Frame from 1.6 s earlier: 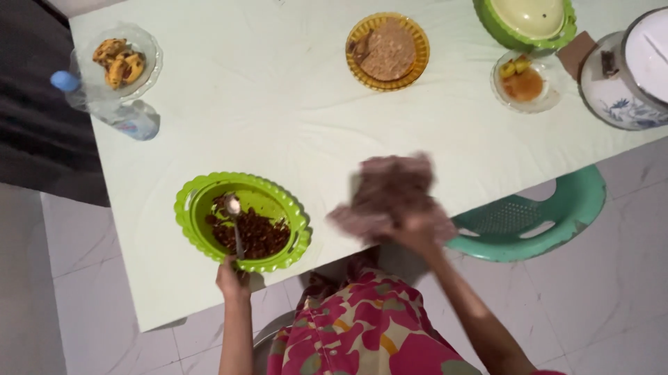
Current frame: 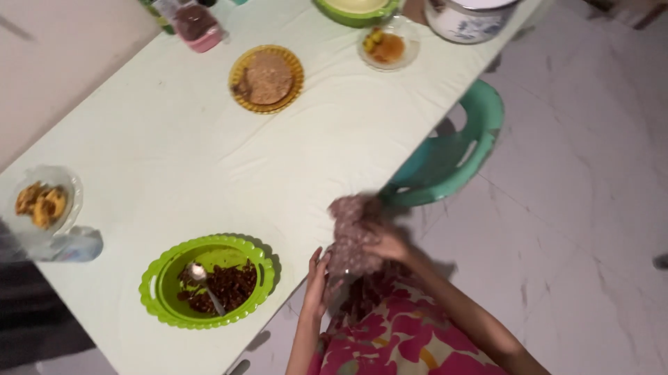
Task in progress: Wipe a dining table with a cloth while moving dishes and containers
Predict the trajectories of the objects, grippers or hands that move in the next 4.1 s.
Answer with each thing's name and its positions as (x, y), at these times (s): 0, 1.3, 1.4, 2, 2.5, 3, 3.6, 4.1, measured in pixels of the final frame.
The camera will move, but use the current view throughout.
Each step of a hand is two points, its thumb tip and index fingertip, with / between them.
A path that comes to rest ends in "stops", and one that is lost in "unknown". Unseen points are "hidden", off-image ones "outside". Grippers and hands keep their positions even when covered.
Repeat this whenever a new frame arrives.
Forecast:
brown patterned cloth: (353, 242) outside outside outside outside outside outside outside
left hand: (327, 255)/(323, 247) (633, 203)/(640, 211) outside outside outside outside outside outside
right hand: (370, 229)/(365, 220) outside outside outside outside outside outside outside

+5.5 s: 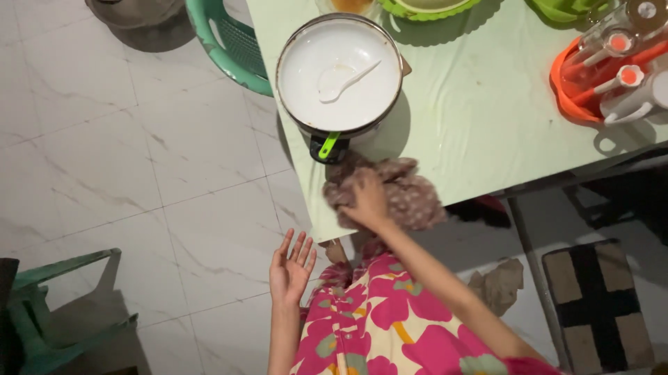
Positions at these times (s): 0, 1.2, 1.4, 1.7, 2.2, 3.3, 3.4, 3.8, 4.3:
brown patterned cloth: (386, 194) (444, 167) (455, 125) (498, 66) (510, 95) (449, 192) (479, 184) (599, 180) (588, 181)
left hand: (286, 245)/(292, 231) (353, 198)/(362, 187) (392, 172)/(400, 164) (397, 171)/(400, 164) (385, 189)/(388, 180) (408, 187)/(414, 174) (439, 168)/(442, 157) outside outside
right hand: (340, 207)/(351, 180) (406, 158)/(429, 132) (423, 120)/(443, 84) (477, 47)/(497, 25) (494, 72)/(515, 72) (431, 206)/(437, 173) (460, 198)/(471, 165) (590, 184)/(599, 181) (577, 179)/(601, 154)

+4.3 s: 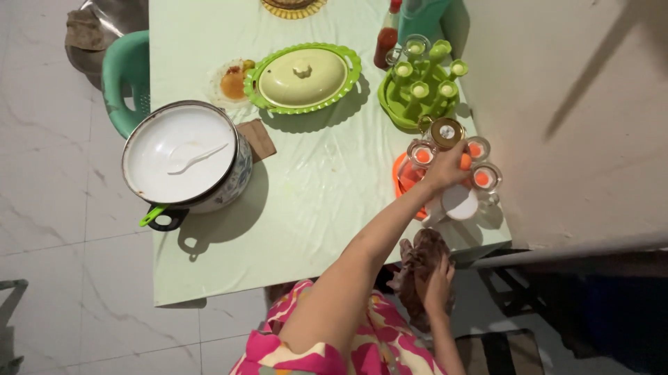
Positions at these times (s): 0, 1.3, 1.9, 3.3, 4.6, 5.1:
brown patterned cloth: (424, 273) (378, 192) (406, 170) (402, 263) (388, 231) (422, 199)
orange cup rack with cups: (445, 175) (298, 229) stops
left hand: (469, 173)/(467, 154) (305, 235)/(305, 213) (306, 230)/(305, 204) (309, 232)/(307, 205) (308, 237)/(306, 210) (304, 239)/(305, 211)
right hand: (416, 269)/(435, 249) (340, 196)/(335, 165) (383, 161)/(397, 142) (382, 264)/(399, 247) (355, 231)/(354, 197) (402, 187)/(415, 168)

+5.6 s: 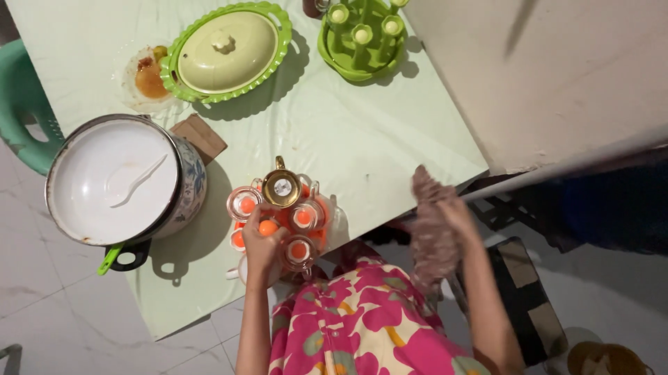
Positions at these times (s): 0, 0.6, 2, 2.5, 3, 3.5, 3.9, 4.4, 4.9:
brown patterned cloth: (434, 229) (422, 170) (318, 136) (382, 197) (433, 160) (366, 162) (381, 209) (427, 244) (456, 264)
orange cup rack with cups: (278, 221) (281, 224) (283, 225) (281, 224) (280, 222) (279, 226) (281, 223) (324, 187) (402, 137)
left hand: (286, 235)/(278, 207) (289, 234)/(281, 205) (287, 223)/(281, 199) (287, 228)/(279, 200) (285, 229)/(280, 203) (282, 231)/(277, 205) (285, 228)/(280, 204) (343, 184)/(338, 165) (436, 124)/(435, 108)
right hand: (427, 199)/(440, 182) (398, 162)/(441, 147) (306, 164)/(282, 138) (375, 220)/(354, 204) (425, 140)/(434, 130) (349, 167)/(340, 139) (363, 230)/(349, 210) (433, 244)/(425, 236) (464, 265)/(460, 259)

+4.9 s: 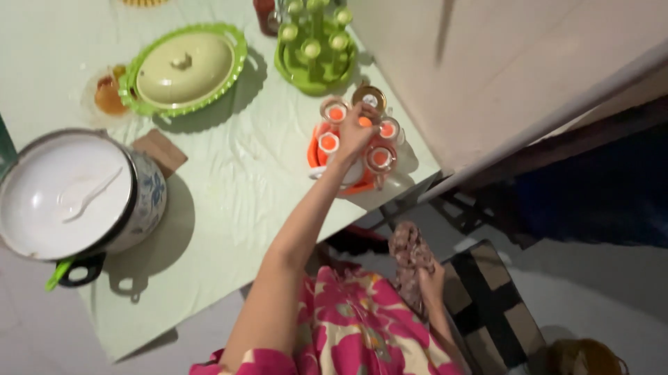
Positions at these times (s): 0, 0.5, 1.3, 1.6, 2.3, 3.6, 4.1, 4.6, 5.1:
brown patterned cloth: (412, 262) (372, 241) (248, 191) (212, 271) (191, 329) (306, 222) (241, 167) (241, 279) (215, 222)
orange cup rack with cups: (353, 144) (378, 140) stops
left hand: (377, 128)/(374, 114) (353, 135)/(341, 114) (186, 365)/(181, 351) outside outside outside outside outside outside
right hand: (420, 263)/(416, 257) (383, 234)/(380, 229) (231, 189)/(229, 164) (198, 284)/(172, 262) (176, 350)/(162, 331) (290, 210)/(296, 186) (229, 178)/(208, 159) (244, 295)/(212, 292) (202, 219)/(175, 205)

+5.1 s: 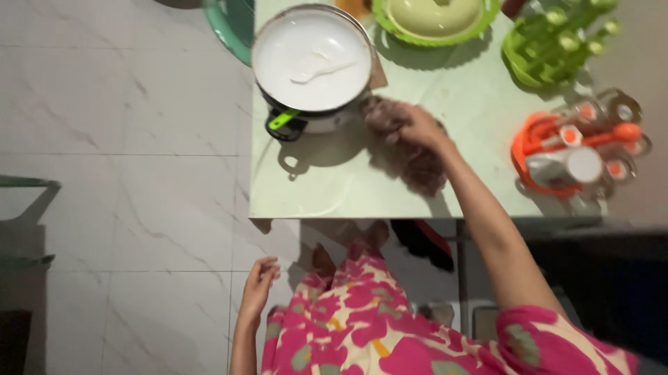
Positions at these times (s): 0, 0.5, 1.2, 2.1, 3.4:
brown patterned cloth: (409, 144) (403, 156) (426, 174) (452, 258) (480, 203)
green cup rack: (551, 48) (551, 48) (551, 48) (551, 48) (545, 67)
left hand: (274, 269)/(277, 263) (263, 294)/(265, 286) (295, 246)/(300, 240) (338, 225)/(343, 218) (597, 38)/(577, 16)
right hand: (400, 135)/(385, 112) (376, 169)/(368, 139) (414, 163)/(401, 157) (447, 251)/(438, 232) (498, 203)/(508, 195)

